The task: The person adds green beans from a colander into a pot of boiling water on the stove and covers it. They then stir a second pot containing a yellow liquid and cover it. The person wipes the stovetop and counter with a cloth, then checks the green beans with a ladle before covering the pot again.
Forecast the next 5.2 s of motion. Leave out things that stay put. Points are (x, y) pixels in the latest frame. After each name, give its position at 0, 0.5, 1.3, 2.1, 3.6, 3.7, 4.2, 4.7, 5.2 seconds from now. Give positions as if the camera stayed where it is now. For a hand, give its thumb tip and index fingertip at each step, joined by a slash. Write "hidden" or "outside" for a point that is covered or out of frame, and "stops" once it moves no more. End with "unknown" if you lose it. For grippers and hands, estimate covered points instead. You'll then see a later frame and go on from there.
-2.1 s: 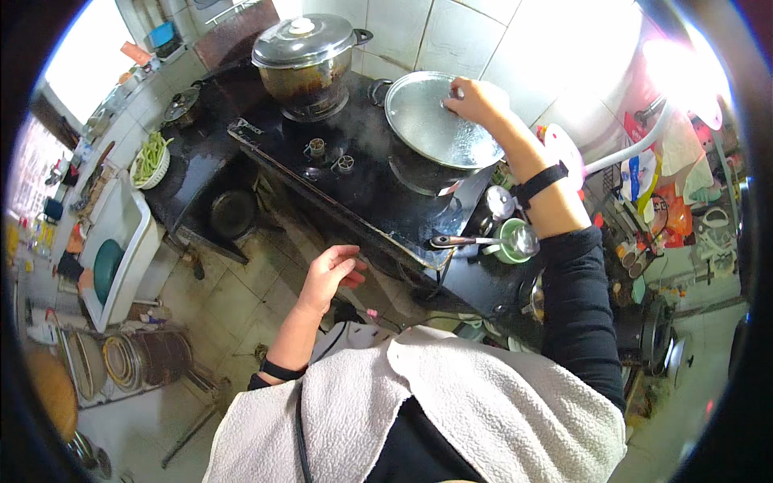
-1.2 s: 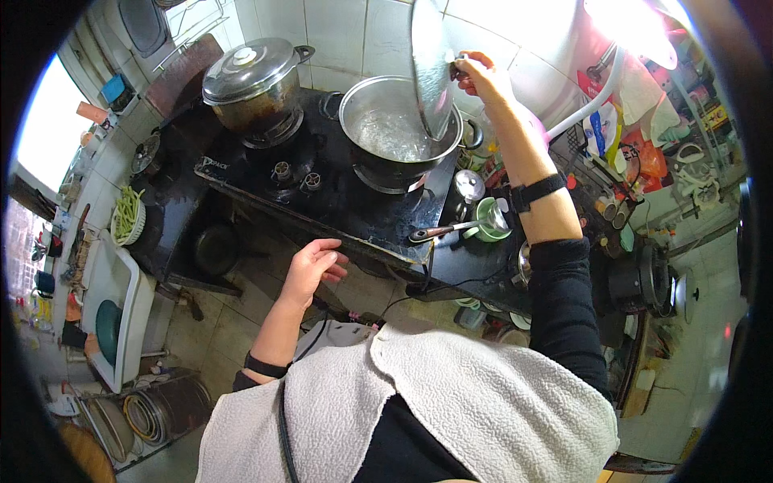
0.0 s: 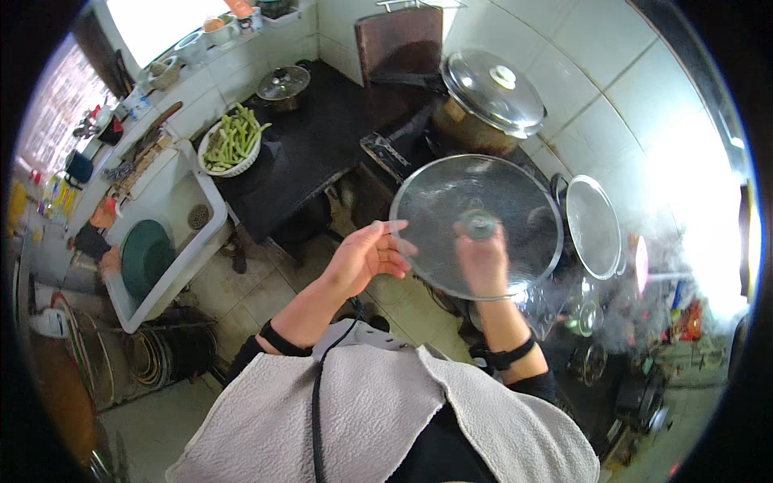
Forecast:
large glass pot lid: (476, 227) (334, 158) (327, 128) stops
white plastic colander: (231, 146) (231, 146) (231, 146) (237, 153) (588, 155) (593, 163) (601, 172) (625, 184) (625, 178)
green beans: (233, 138) (233, 138) (233, 138) (242, 148) (601, 164) (606, 172) (604, 193) (604, 217) (598, 234)
left hand: (375, 223)/(404, 225) (285, 190)/(292, 183) (273, 177)/(276, 178) (220, 185)/(226, 179) (572, 161)/(571, 145) (579, 167)/(578, 146) (583, 168)/(601, 137) (598, 169)/(628, 149) (596, 162)/(625, 141)
right hand: (483, 239)/(484, 217) (350, 173)/(355, 159) (343, 196)/(344, 190) (370, 197)/(368, 185) (620, 207)/(634, 173) (609, 194)/(625, 155) (605, 201)/(623, 171) (604, 232)/(606, 218) (601, 256)/(597, 252)

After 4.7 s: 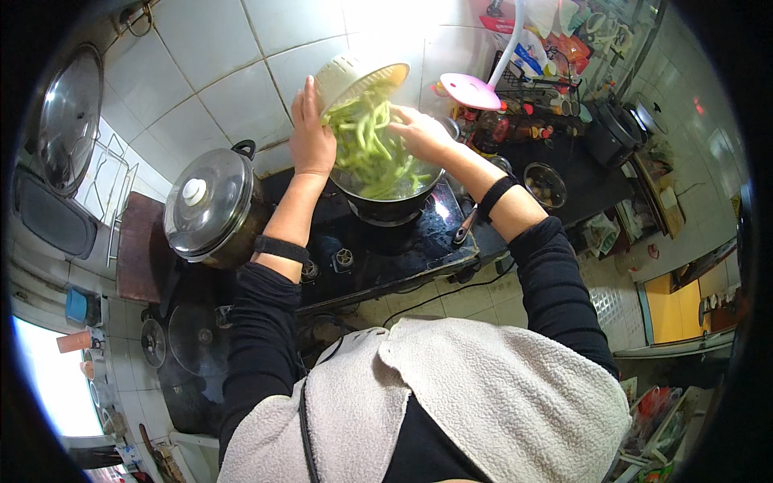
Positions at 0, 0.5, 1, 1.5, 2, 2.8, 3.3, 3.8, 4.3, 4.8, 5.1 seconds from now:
large glass pot lid: (201, 337) (201, 337) (201, 337) (201, 337) (201, 337) (201, 337) (201, 337) (201, 337) (201, 337) (200, 366) (181, 388)
white plastic colander: (359, 87) (348, 88) (360, 89) (283, 110) (167, 297) (158, 365) (165, 368) (176, 400) (173, 408) stops
green beans: (371, 147) (381, 170) (381, 170) (383, 164) stops
left hand: (323, 121)/(310, 77) (309, 126)/(295, 83) (315, 133)/(292, 91) (254, 179)/(219, 144) (184, 347)/(161, 337) (186, 398)/(166, 397) (191, 394)/(176, 395) (205, 421)/(194, 426) (205, 408)/(213, 404) (203, 387)/(207, 387) (185, 429)/(189, 420)
right hand: (403, 133)/(389, 123) (426, 150)/(420, 152) (354, 140)/(347, 130) (379, 188)/(353, 178) (404, 187)/(377, 165) (360, 145)/(360, 138) (400, 196)/(386, 189) (398, 176)/(380, 173) (303, 275)/(289, 271) (277, 334)/(269, 331) (232, 354)/(232, 351)

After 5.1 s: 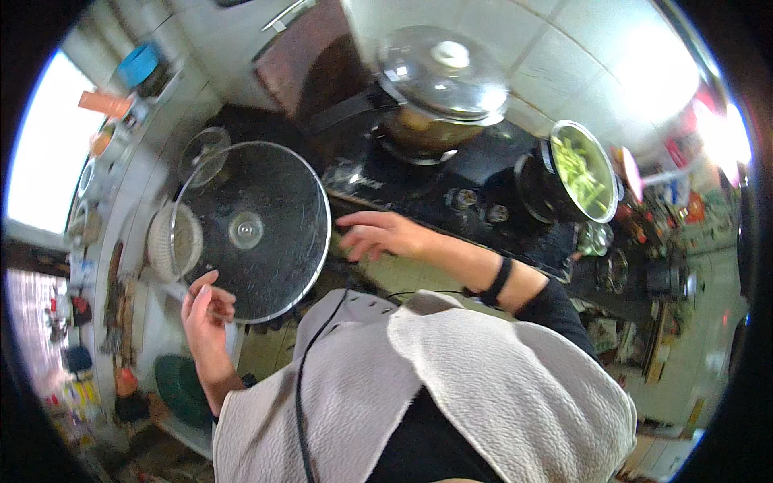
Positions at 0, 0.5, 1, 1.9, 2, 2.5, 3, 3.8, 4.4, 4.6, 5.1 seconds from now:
large glass pot lid: (249, 231) (582, 176) (586, 166) stops
steel ladle with dark handle: (593, 254) (593, 254) (593, 254) (585, 248) (591, 250) (637, 247) (557, 111) (492, 98) (452, 107) (464, 107) (477, 96)
metal lid with white knob: (442, 71) (442, 71) (442, 71) (442, 75) (443, 74) (439, 66) (346, 10) (256, 116) (263, 119) (263, 120) (266, 128)
left hand: (206, 284)/(216, 273) (474, 170)/(481, 171) (457, 185)/(461, 172) (416, 52)/(416, 36) (426, 52)/(421, 33) (450, 52)/(433, 37) (311, 14)/(331, 8) (224, 143)/(244, 115) (227, 140)/(249, 111) (225, 145)/(247, 116) (225, 157)/(249, 125)
right hand: (358, 228)/(343, 223) (595, 162)/(578, 163) (591, 152)/(595, 150) (569, 246)/(562, 255) (578, 249)/(570, 255) (610, 270)/(610, 268) (589, 192)/(590, 168) (522, 113)/(520, 114) (488, 109)/(479, 118) (506, 115)/(493, 119) (521, 120)/(514, 107)

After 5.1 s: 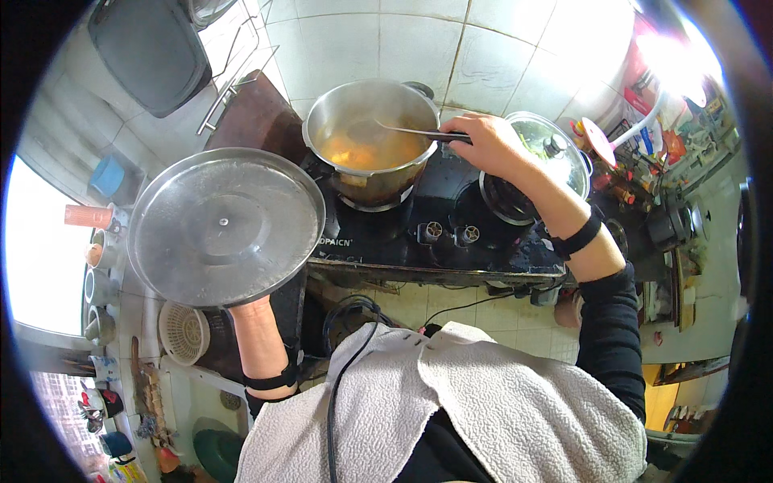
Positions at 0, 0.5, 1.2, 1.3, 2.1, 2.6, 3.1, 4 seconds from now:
right hand: (456, 142)/(446, 131) (451, 150)/(435, 137) (434, 233)/(427, 224) (435, 235)/(430, 228) (427, 238)/(434, 225) (458, 184)/(463, 171) (454, 135)/(443, 119) (472, 135)/(458, 138)

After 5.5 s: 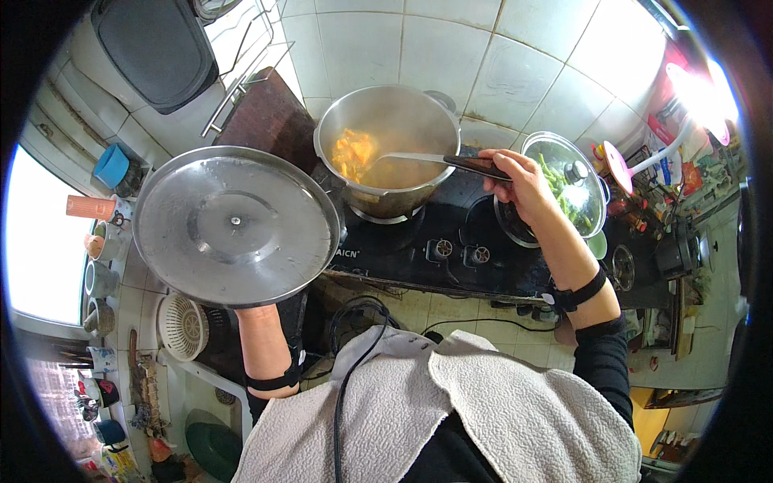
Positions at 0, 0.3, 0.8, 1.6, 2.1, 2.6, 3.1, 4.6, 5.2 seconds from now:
steel ladle with dark handle: (426, 157) (437, 151) (456, 161) (499, 187) (488, 155) stops
metal lid with white knob: hidden (235, 199) (270, 112) (382, 122) (382, 126) (376, 127) (401, 131) (391, 130) (391, 130)
black two-handled pot: (552, 194) (552, 194) (552, 194) (552, 194) (552, 194) (552, 194) (552, 194) (538, 185) (547, 191)
round stove knob: (479, 255) (479, 255) (479, 255) (479, 255) (479, 255) (479, 255) (479, 255) (479, 255) (471, 240)
right hand: (496, 156)/(480, 155) (499, 168)/(489, 157) (520, 219)/(515, 199) (544, 227)/(537, 210) (528, 188)/(531, 161) (537, 278)/(541, 258) (529, 301)/(529, 287) (583, 189)/(584, 183) (579, 285)/(578, 276)

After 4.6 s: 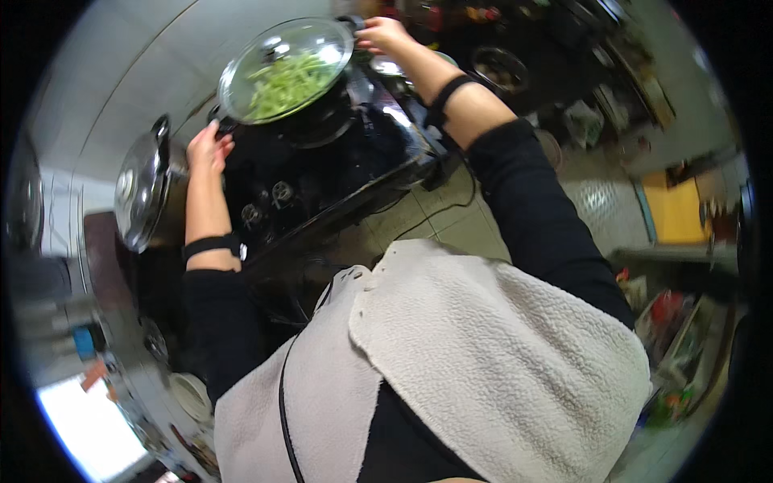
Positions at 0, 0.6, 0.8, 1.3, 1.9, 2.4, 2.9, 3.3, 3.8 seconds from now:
left hand: (215, 120)/(219, 125) (273, 191)/(265, 183) (268, 188)/(265, 178) (278, 187)/(267, 184) (284, 183)/(267, 168) (277, 306)/(269, 292) (303, 346)/(294, 334) (309, 357)/(298, 345) (314, 360)/(301, 350)
right hand: (353, 37)/(356, 31) (427, 127)/(422, 118) (448, 155)/(442, 147) (446, 189)/(441, 182) (447, 230)/(443, 221) (428, 241)/(426, 232) (390, 256)/(387, 248) (388, 261)/(385, 256) (429, 235)/(423, 233)

